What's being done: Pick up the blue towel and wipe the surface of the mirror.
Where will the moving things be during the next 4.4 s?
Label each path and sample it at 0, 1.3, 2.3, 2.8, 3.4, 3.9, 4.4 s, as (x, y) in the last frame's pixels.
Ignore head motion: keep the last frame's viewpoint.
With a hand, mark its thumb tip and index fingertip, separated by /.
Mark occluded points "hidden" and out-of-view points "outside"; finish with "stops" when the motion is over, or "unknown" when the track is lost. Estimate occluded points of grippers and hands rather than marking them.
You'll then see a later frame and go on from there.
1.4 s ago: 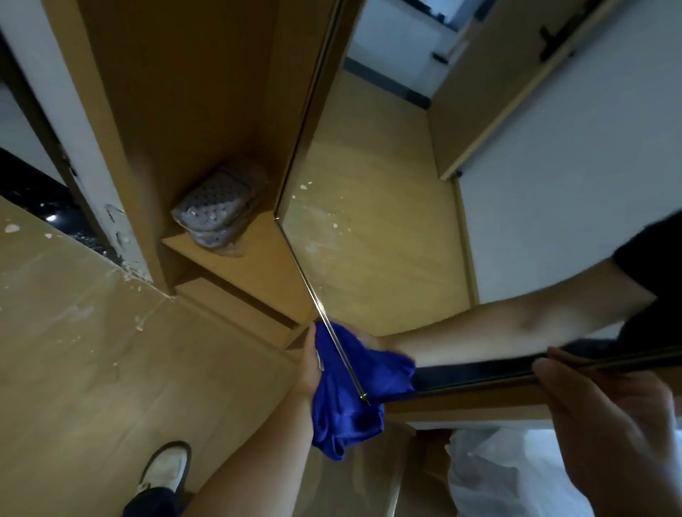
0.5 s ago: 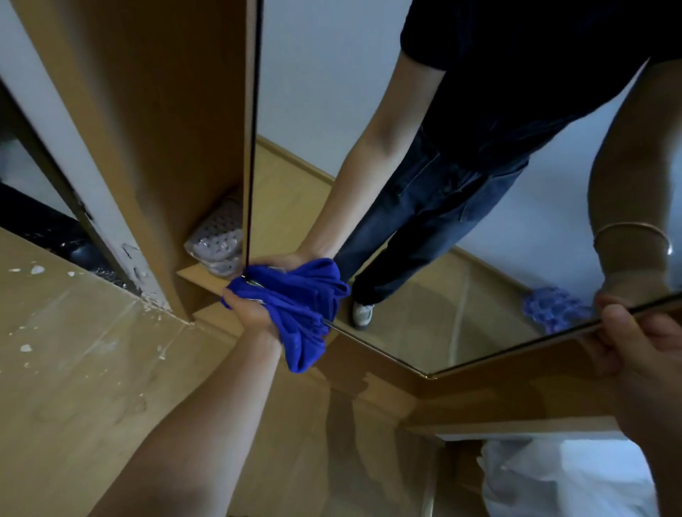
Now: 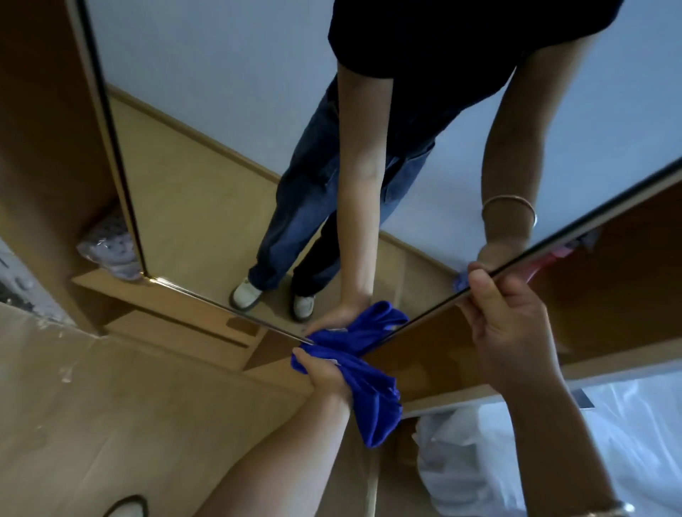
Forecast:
blue towel: (364, 392) (89, 73) hidden hidden hidden hidden hidden
gold-framed full-length mirror: (341, 139) outside hidden hidden hidden hidden hidden
left hand: (304, 341)/(327, 345) outside unknown
right hand: (484, 275)/(456, 263) (470, 244)/(456, 276) unknown

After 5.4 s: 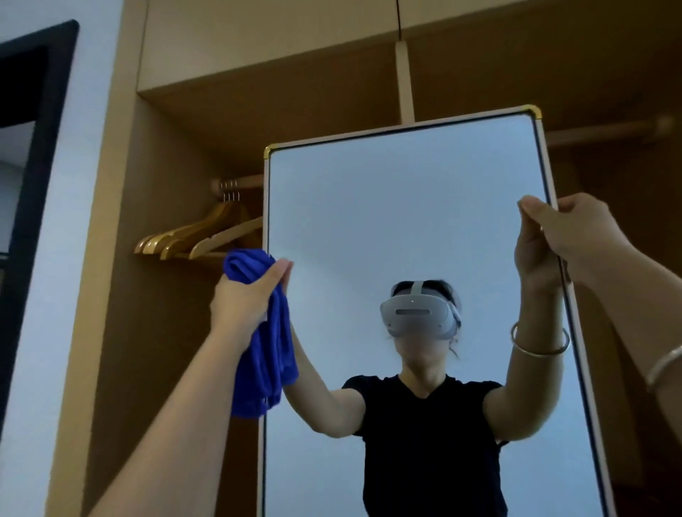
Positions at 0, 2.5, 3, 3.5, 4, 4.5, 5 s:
blue towel: (261, 336) (337, 198) (544, 223) (380, 260) (354, 378) (455, 317) (546, 402)
gold-framed full-length mirror: (421, 341) (425, 289) (409, 322) (417, 335) (405, 368) (416, 374) (417, 385)
left hand: (287, 257)/(264, 275) (268, 261)/(282, 268) (261, 260)/(268, 269) (265, 294)/(280, 305) (231, 314)/(295, 324) (259, 318)/(281, 324) (256, 348)/(282, 353)
right hand: (526, 190)/(540, 202) (287, 194)/(284, 144) (490, 196)/(526, 146) (326, 252)/(342, 203) (305, 403)/(291, 350) (409, 339)/(389, 290) (498, 361)/(545, 321)

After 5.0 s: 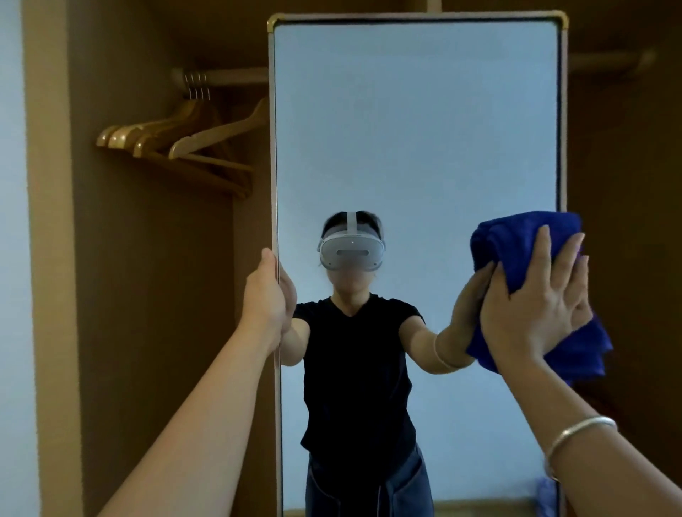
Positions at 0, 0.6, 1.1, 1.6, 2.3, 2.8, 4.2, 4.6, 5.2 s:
blue towel: (538, 293) (370, 296) (364, 348) (342, 324) (384, 318) (365, 468) (527, 443) (533, 460) outside
gold-framed full-length mirror: (421, 288) (424, 293) (425, 288) (433, 305) (429, 319) (425, 329) (407, 378) (408, 399) (402, 433)
left hand: (263, 255)/(286, 263) (273, 281)/(306, 289) (248, 313)/(286, 328) (245, 319)/(291, 318) (254, 311)/(291, 321) (274, 392)/(296, 398) (266, 446)/(262, 453) (267, 487)/(259, 501) outside
right hand: (501, 262)/(547, 226) (322, 307)/(313, 255) (344, 377)/(303, 361) (301, 339)/(284, 292) (360, 346)/(322, 320) (335, 507)/(302, 471) (498, 435)/(469, 413) (495, 461)/(508, 427) outside

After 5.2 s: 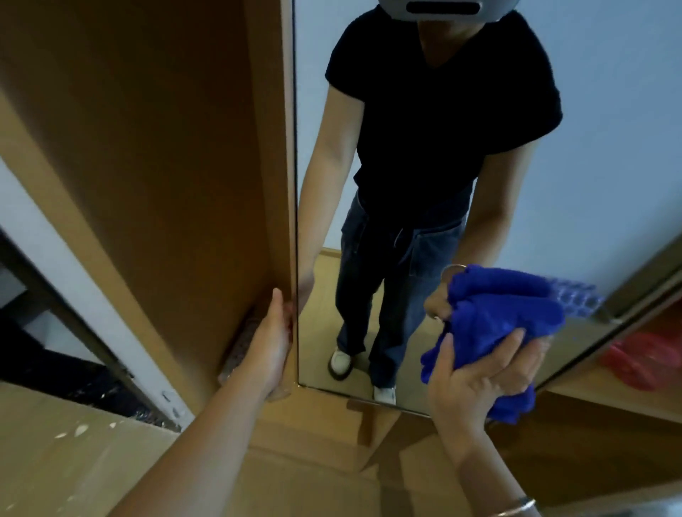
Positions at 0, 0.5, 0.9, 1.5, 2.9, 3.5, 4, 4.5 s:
blue towel: (496, 341) (359, 356) (357, 383) (493, 428) (443, 350) (581, 123) hidden hidden
gold-framed full-length mirror: (458, 181) (434, 222) (432, 238) (443, 230) (516, 142) outside outside hidden
left hand: (276, 291)/(298, 309) (278, 279)/(310, 302) (286, 299)/(284, 291) (287, 302)/(285, 290) (299, 165)/(314, 167) outside unknown
right hand: (451, 329)/(518, 320) (325, 364)/(308, 342) (329, 415)/(298, 401) (476, 443)/(445, 425) (435, 387)/(387, 355) (518, 147)/(467, 88) unknown

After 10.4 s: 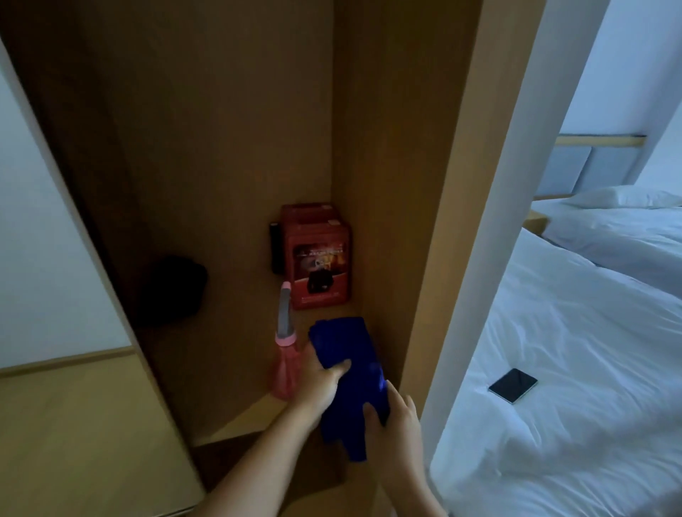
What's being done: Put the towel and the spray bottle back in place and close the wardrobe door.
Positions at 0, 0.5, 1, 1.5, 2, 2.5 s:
blue towel: (350, 378) (351, 352) (353, 348) (363, 350) stops
pink spray bottle: (286, 357) (286, 357) (286, 357) (286, 357) (314, 344) (301, 345)
left hand: (351, 355)/(340, 338) (353, 335)/(326, 312) (352, 331)/(318, 310) (294, 394)/(275, 367) (334, 373)/(299, 343) (281, 400)/(272, 368)

